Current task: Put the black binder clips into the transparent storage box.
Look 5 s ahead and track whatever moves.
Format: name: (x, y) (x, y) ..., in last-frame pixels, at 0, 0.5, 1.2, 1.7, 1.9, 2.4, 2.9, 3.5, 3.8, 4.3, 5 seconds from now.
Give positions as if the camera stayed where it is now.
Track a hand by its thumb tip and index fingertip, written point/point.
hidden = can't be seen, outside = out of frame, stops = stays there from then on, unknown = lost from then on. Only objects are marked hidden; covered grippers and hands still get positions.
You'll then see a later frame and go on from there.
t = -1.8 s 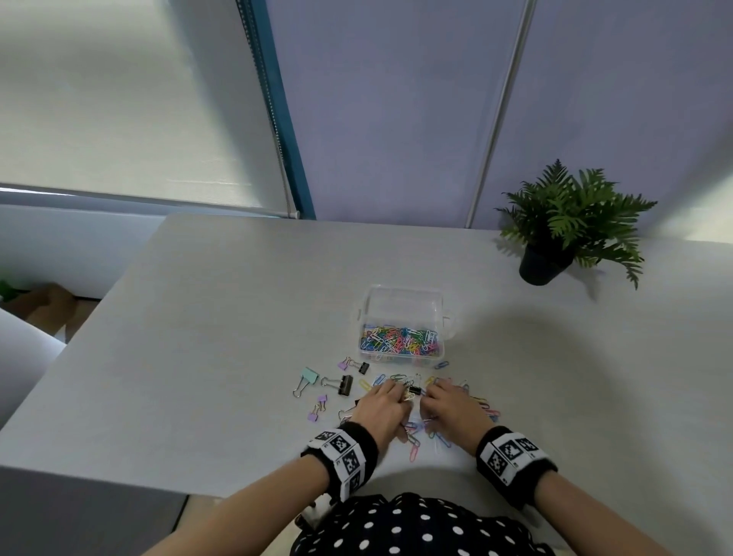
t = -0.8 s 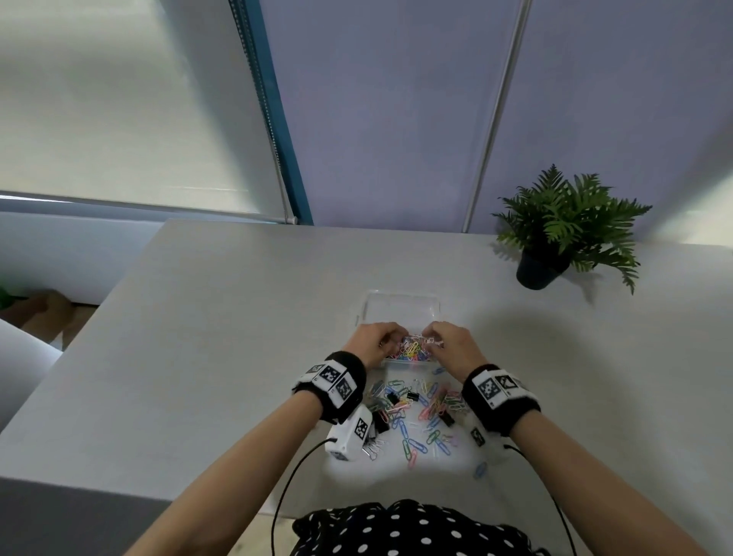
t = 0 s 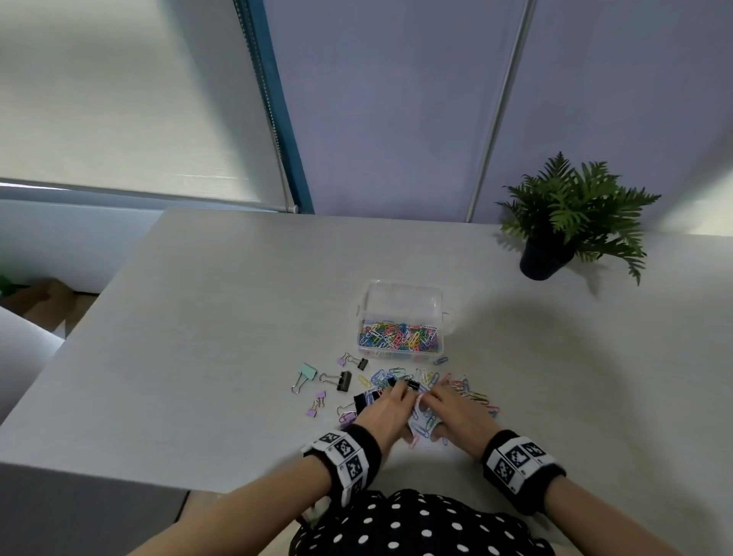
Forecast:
left hand: (400, 436)/(411, 399) (400, 416)/(411, 394) (411, 414)/(416, 399) (410, 412)/(414, 402) (407, 403)/(409, 397) (396, 331)/(398, 327) (413, 354)/(424, 351) (417, 433)/(425, 435) (423, 431)/(425, 432) (414, 433)/(417, 428) (436, 424)/(440, 415)
right hand: (433, 429)/(423, 402) (431, 428)/(433, 417) (449, 473)/(444, 441) (450, 437)/(439, 426) (459, 451)/(441, 434) (426, 339)/(425, 339) (436, 358)/(431, 355) (465, 481)/(467, 474) (483, 464)/(484, 460) (496, 444)/(490, 432) (479, 450)/(479, 449)

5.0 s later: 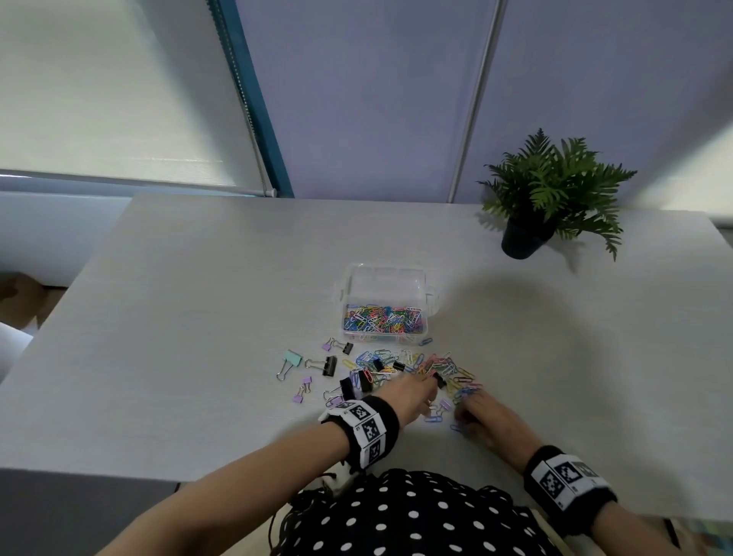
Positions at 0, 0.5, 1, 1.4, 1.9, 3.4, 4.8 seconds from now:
left hand: (422, 404)/(426, 395) (423, 408)/(438, 387) (420, 404)/(433, 379) (397, 361)/(399, 358) (376, 303)/(388, 289) (434, 383)/(437, 377) (465, 368)/(463, 367)
right hand: (463, 427)/(463, 425) (464, 427)/(459, 421) (456, 420)/(458, 420) (446, 392)/(450, 387) (414, 305)/(403, 300) (480, 391)/(476, 389) (471, 391)/(478, 385)

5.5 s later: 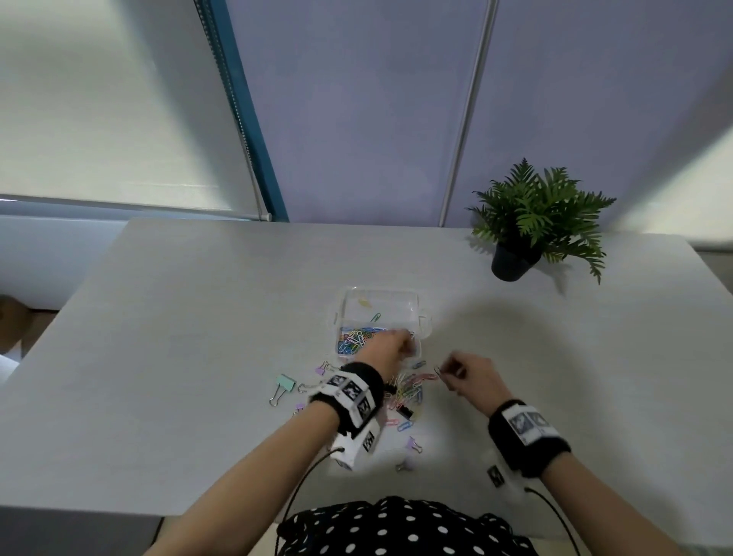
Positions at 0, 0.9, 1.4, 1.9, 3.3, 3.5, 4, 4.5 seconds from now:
bunch of colored paper clips: hidden hidden hidden hidden (368, 356) (371, 329) hidden hidden
bunch of colored paper clips: hidden hidden hidden hidden (416, 360) (400, 332) hidden hidden
left hand: (402, 351)/(408, 348) (357, 296)/(365, 294) (365, 300)/(365, 300) (367, 327)/(375, 328) (367, 362)/(371, 361) (369, 326)/(372, 332) (409, 395)/(419, 381) (411, 390)/(412, 384)
right hand: (443, 378)/(445, 376) (384, 307)/(376, 309) (379, 309)/(377, 311) (420, 328)/(414, 330) (417, 353)/(417, 354) (406, 323)/(398, 330) (441, 401)/(434, 385) (431, 403)/(434, 399)

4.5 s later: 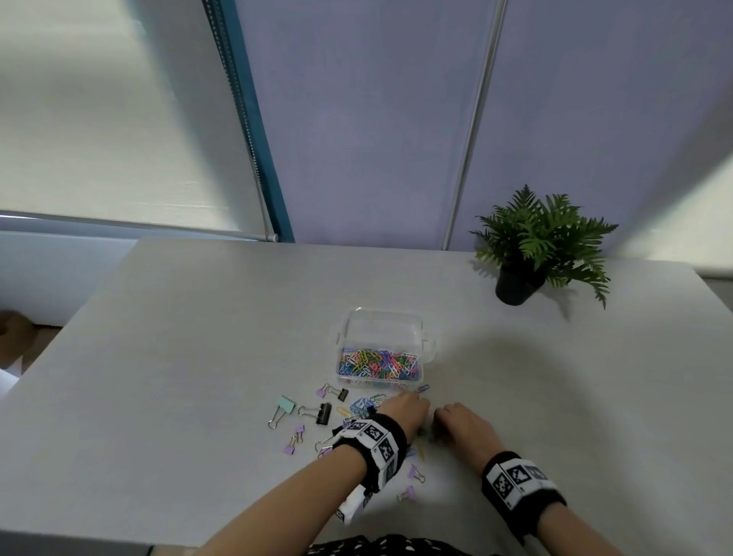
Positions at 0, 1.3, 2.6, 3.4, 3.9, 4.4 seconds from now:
left hand: (413, 415)/(415, 408) (411, 420)/(414, 411) (381, 443)/(393, 439) (380, 450)/(399, 436) (377, 363)/(374, 364) (365, 372)/(371, 369)
right hand: (434, 430)/(437, 425) (447, 462)/(457, 447) (412, 449)/(404, 441) (406, 351)/(401, 356) (435, 391)/(429, 388) (420, 412)/(409, 410)

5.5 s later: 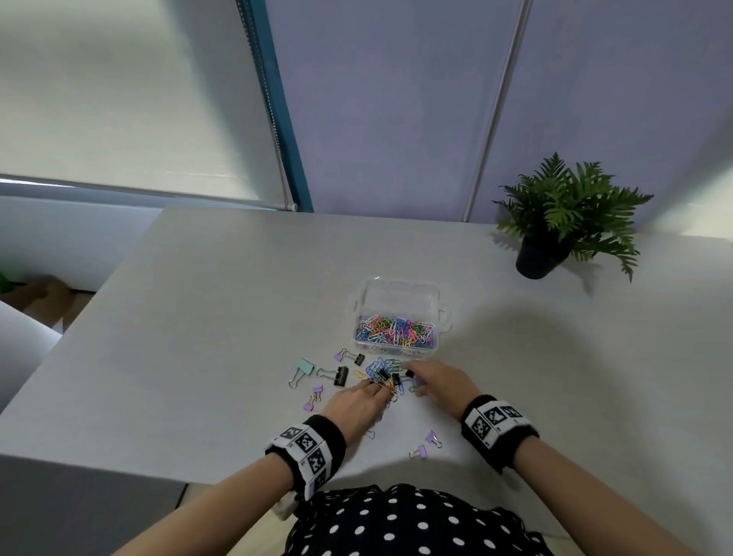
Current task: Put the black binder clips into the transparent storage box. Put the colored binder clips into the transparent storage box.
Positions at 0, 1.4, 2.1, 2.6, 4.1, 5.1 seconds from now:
black binder clip: (409, 374) hidden (450, 388) stops
left hand: (381, 400)/(387, 388) (392, 380)/(394, 380) (387, 372)/(391, 368) (371, 370)/(378, 368) (367, 350)/(379, 356) (380, 362)/(391, 349)
right hand: (422, 387)/(402, 365) (428, 386)/(423, 382) (422, 347)/(419, 345) (409, 350)/(404, 351) (407, 386)/(397, 382) (438, 378)/(424, 364)

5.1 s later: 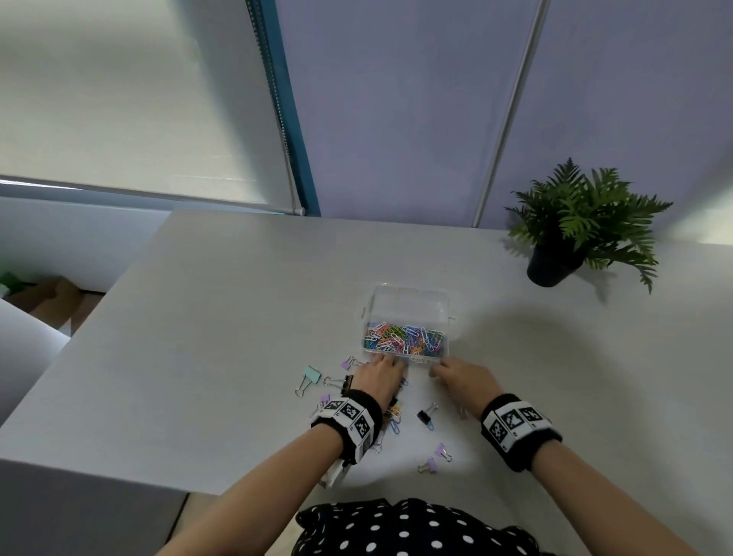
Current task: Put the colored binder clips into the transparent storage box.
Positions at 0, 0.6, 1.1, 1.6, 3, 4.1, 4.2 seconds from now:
left hand: (388, 372)/(399, 358) (396, 380)/(401, 371) (389, 330)/(397, 326) (379, 349)/(395, 354) (364, 382)/(375, 370) (401, 414)/(404, 411) (404, 416)/(403, 422)
right hand: (447, 389)/(433, 373) (442, 388)/(444, 387) (428, 363)/(423, 362) (400, 409)/(400, 399) (417, 402)/(416, 395) (436, 433)/(426, 431) (441, 432)/(430, 432)

